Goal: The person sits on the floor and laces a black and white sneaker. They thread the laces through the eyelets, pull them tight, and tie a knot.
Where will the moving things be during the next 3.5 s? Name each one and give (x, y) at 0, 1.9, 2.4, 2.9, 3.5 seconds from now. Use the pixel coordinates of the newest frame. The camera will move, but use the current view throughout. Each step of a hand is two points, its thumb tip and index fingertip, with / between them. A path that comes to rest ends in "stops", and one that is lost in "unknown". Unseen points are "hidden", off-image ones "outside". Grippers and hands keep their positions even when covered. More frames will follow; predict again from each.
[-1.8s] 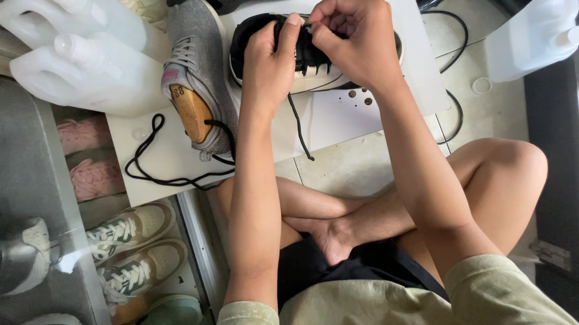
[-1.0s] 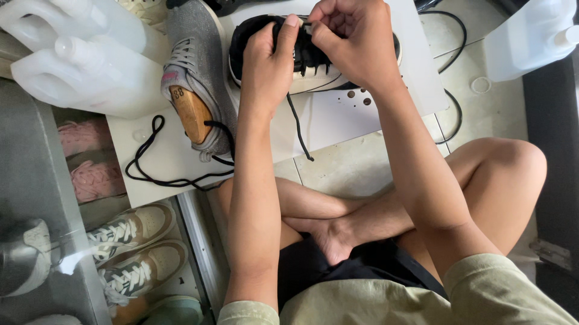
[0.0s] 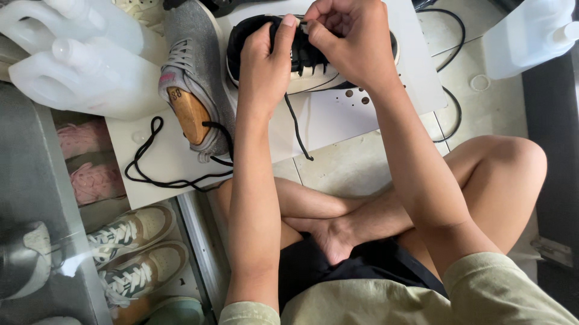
black and white sneaker: (309, 54) (276, 71) (275, 71) (323, 38) (307, 25)
black shoelace: (303, 45) hidden hidden hidden (311, 15)
left hand: (290, 16)/(277, 54) (201, 6)/(240, 59) (198, 9)/(248, 59) (284, 0)/(301, 19) (335, 47)/(318, 27)

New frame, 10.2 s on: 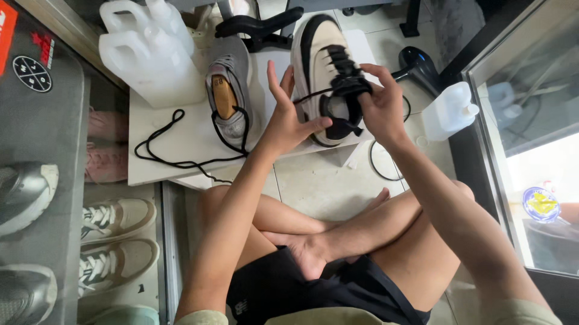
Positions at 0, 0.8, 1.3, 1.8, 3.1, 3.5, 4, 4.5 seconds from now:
black and white sneaker: (331, 79) (342, 79) (322, 100) stops
black shoelace: (342, 70) (356, 86) (326, 77) (329, 70) (317, 55) (328, 49) (335, 68) (333, 77)
left hand: (328, 119)/(268, 62) (333, 137)/(299, 75) (306, 92)/(307, 70) (328, 77)/(321, 85) outside/(337, 3) (331, 10)/outside (300, 52)/(301, 53) (312, 97)/(328, 71)
right hand: (367, 97)/(361, 71) (370, 101)/(376, 89) (341, 99)/(347, 83) (329, 89)/(332, 77) (325, 81)/(316, 86) (329, 60)/(319, 58) (375, 45)/(365, 40) (402, 59)/(398, 51)

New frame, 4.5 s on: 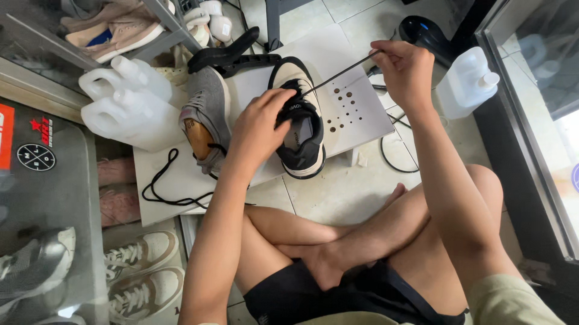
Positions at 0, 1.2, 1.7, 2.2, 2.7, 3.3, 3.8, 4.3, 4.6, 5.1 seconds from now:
black and white sneaker: (297, 116) (295, 66) (297, 71) (296, 73) (295, 75) (297, 74) stops
black shoelace: (303, 94) (300, 63) (297, 73) (298, 77) (294, 80) (294, 78) (285, 76) (291, 71) (289, 67) (284, 63)
left hand: (284, 122)/(293, 92) (280, 89)/(280, 73) (294, 86)/(290, 77) (278, 83)/(292, 75) (284, 83)/(290, 81) (286, 84)/(291, 79) (247, 77)/(253, 71) (283, 72)/(267, 63) (267, 71)/(266, 77) (253, 56)/(272, 67)
right hand: (378, 55)/(372, 46) (325, 68)/(323, 63) (302, 82)/(301, 77) (297, 82)/(296, 77) (296, 87)/(295, 87) (293, 88)/(290, 89) (299, 89)/(298, 79) (317, 85)/(300, 73) stops

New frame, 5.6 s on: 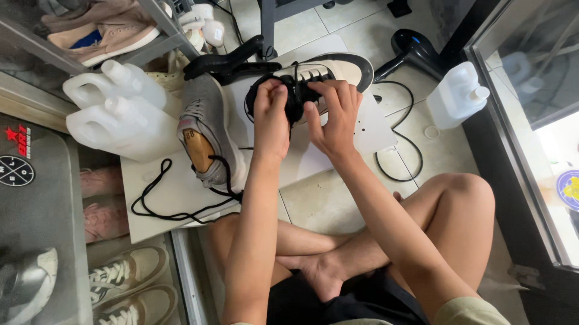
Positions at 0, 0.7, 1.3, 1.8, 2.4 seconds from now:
black and white sneaker: (308, 88) (307, 108) (308, 119) stops
black shoelace: (299, 88) (308, 99) (338, 121) (318, 128) (306, 120)
left hand: (283, 86)/(285, 84) (280, 101)/(285, 98) (291, 129)/(294, 130) (293, 126)/(294, 127) (290, 119)/(292, 115)
right hand: (307, 101)/(310, 85) (324, 100)/(318, 106) (471, 3)/outside (352, 71)/(349, 61) (302, 110)/(300, 106)

